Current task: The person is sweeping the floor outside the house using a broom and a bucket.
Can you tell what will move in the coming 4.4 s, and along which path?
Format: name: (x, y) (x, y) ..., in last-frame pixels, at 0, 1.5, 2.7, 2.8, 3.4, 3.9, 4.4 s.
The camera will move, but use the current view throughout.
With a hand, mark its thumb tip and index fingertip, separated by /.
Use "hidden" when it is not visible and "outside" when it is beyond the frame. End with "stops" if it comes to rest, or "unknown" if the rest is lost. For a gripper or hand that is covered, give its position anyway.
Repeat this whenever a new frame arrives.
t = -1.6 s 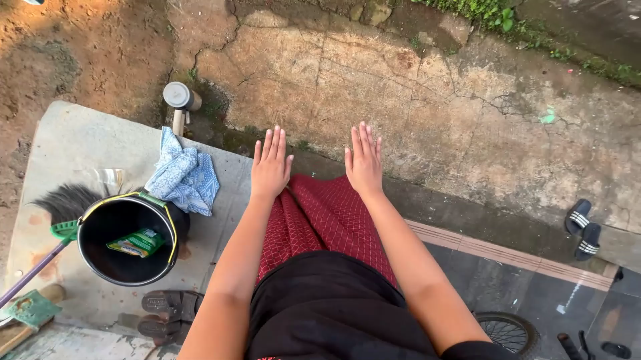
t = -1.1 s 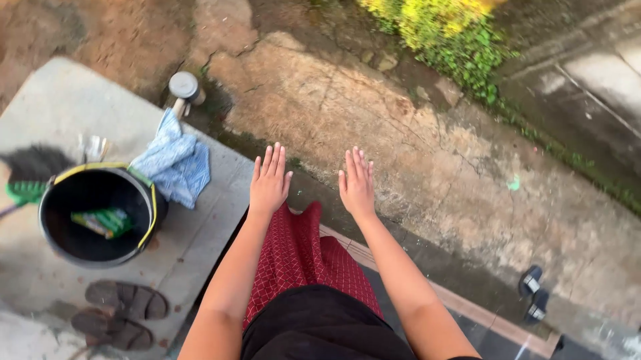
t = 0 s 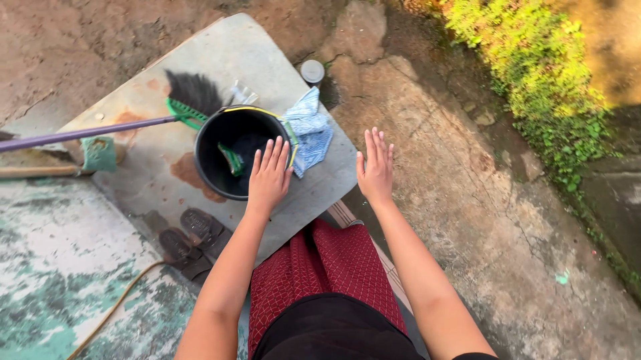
broom with purple handle and green head: (115, 128) (115, 128) (115, 128) (115, 128) (37, 189) (48, 190) (52, 162)
left hand: (291, 168)/(285, 143) outside outside outside outside outside outside
right hand: (359, 152)/(368, 130) (30, 133)/(11, 124) outside outside outside outside outside

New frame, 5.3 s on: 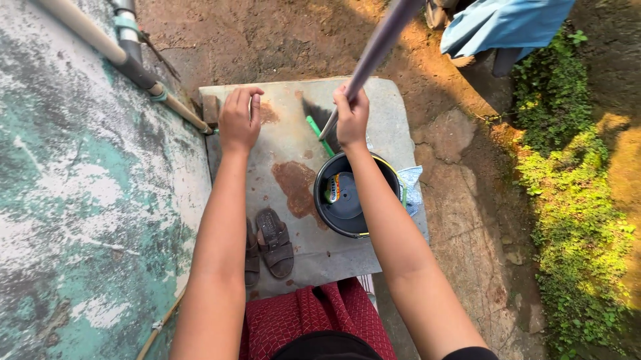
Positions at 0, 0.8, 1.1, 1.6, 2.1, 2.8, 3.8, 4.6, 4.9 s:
broom with purple handle and green head: (351, 92) (380, 136) (408, 160) (426, 178) (424, 179) (467, 249) outside outside outside
left hand: (257, 94)/(258, 94) (325, 143)/(325, 131) (376, 153)/(379, 138) (416, 195)/(439, 160) (434, 193)/(443, 186) (496, 268)/(513, 268) outside outside outside
right hand: (337, 90)/(339, 95) (415, 111)/(414, 135) (482, 148)/(464, 172) (516, 188)/(504, 208) (547, 223)/(538, 239) outside outside outside outside

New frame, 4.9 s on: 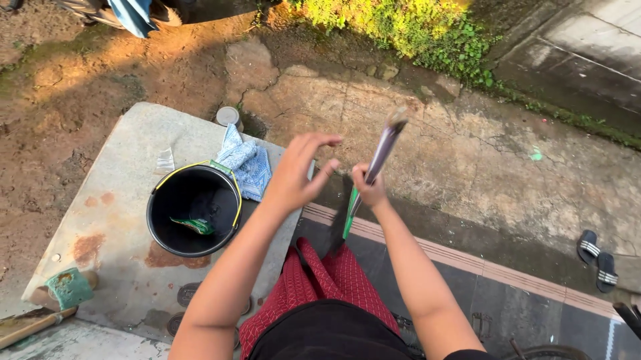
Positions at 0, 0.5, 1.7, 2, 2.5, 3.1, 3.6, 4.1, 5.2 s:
broom with purple handle and green head: (367, 182) (309, 215) (267, 222) (283, 225) (283, 225) (283, 225) (283, 225) (283, 225) hidden
left hand: (337, 165)/(337, 140) (254, 199)/(245, 181) (189, 209)/(184, 198) (229, 220)/(230, 203) (353, 242)/(354, 219) (439, 261)/(445, 241) (462, 259)/(472, 246) (467, 243)/(475, 234) (566, 216)/(573, 210)
right hand: (355, 169)/(355, 176) (286, 213)/(293, 217) (246, 229)/(245, 217) (273, 230)/(271, 220) (381, 252)/(387, 237) (484, 296)/(491, 284) (510, 303)/(517, 295) (508, 289)/(512, 281) (573, 271)/(590, 268)

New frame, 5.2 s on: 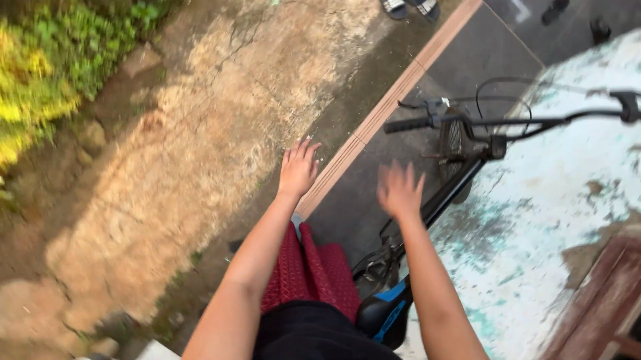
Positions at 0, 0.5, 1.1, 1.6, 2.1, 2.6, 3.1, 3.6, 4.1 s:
black bicycle with blue-trimmed saddle: (446, 195) (446, 195) (446, 195) (458, 149) (412, 157) (319, 172) (280, 169) (300, 138) (302, 132)
left hand: (317, 162)/(318, 144) (348, 125)/(352, 109) (431, 84)/(434, 53) (405, 114)/(401, 103) (353, 132)/(347, 123) (264, 164)/(258, 153) (231, 181)/(222, 170) (229, 153)/(218, 140) (234, 140)/(222, 129)
right hand: (382, 188)/(389, 165) (403, 157)/(405, 155) (471, 90)/(480, 72) (456, 90)/(457, 78) (398, 92)/(392, 81) (297, 112)/(283, 102) (241, 136)/(229, 121) (327, 181)/(338, 178) (334, 191)/(325, 210)

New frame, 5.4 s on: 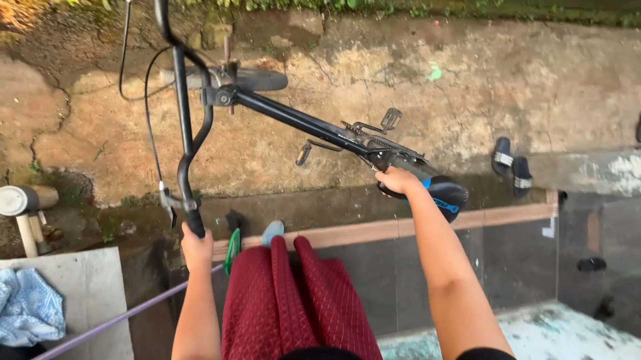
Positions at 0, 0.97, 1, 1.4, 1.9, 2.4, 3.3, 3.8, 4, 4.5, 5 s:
black bicycle with blue-trimmed saddle: (311, 125) (280, 82) (281, 82) (301, 81) (327, 85) (326, 115) (311, 120) (308, 117) (308, 119) (304, 105) (313, 87)
left hand: (208, 224)/(186, 215) (177, 173)/(175, 140) (178, 172)/(176, 139) (186, 166)/(184, 141) (312, 120)/(316, 103) (406, 136)/(396, 129) (393, 139)/(367, 145) (387, 109)/(365, 125) (390, 110)/(367, 120) (381, 123)/(362, 117) (381, 95)/(367, 92)
right hand: (375, 174)/(382, 189) (380, 97)/(383, 104) (380, 97)/(383, 103) (383, 97)/(384, 99) (408, 93)/(406, 97) (416, 124)/(419, 117) (433, 143)/(435, 146) (433, 99)/(436, 96) (426, 94)/(431, 89) (422, 92)/(426, 83) (428, 82)/(440, 69)

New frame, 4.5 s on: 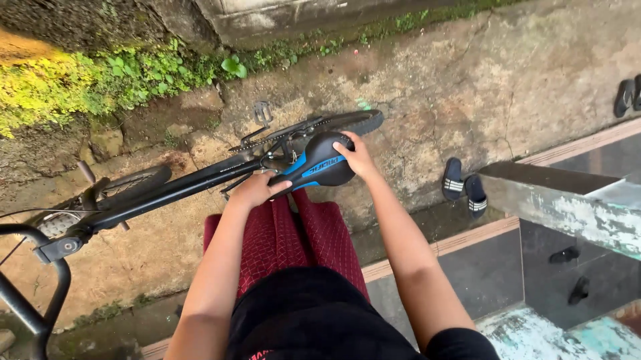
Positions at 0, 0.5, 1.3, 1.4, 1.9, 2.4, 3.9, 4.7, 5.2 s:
black bicycle with blue-trimmed saddle: (205, 180) (209, 164) (201, 180) (209, 181) (227, 176) (227, 187) (243, 175) (224, 169) (212, 166)
left hand: (291, 189)/(276, 177) (282, 163)/(271, 157) (230, 191)/(226, 167) (228, 197)/(225, 174) (223, 191)/(218, 180) (227, 203)/(223, 193) (233, 188)/(238, 174) (233, 190)/(240, 173) (228, 202)/(233, 184)
right hand: (335, 144)/(340, 132) (339, 133)/(349, 117) (327, 165)/(329, 156) (352, 171)/(358, 168) (381, 184)/(386, 202) (393, 183)/(393, 193) (410, 171)/(406, 180) (371, 142)/(366, 151) (357, 138)/(356, 143)

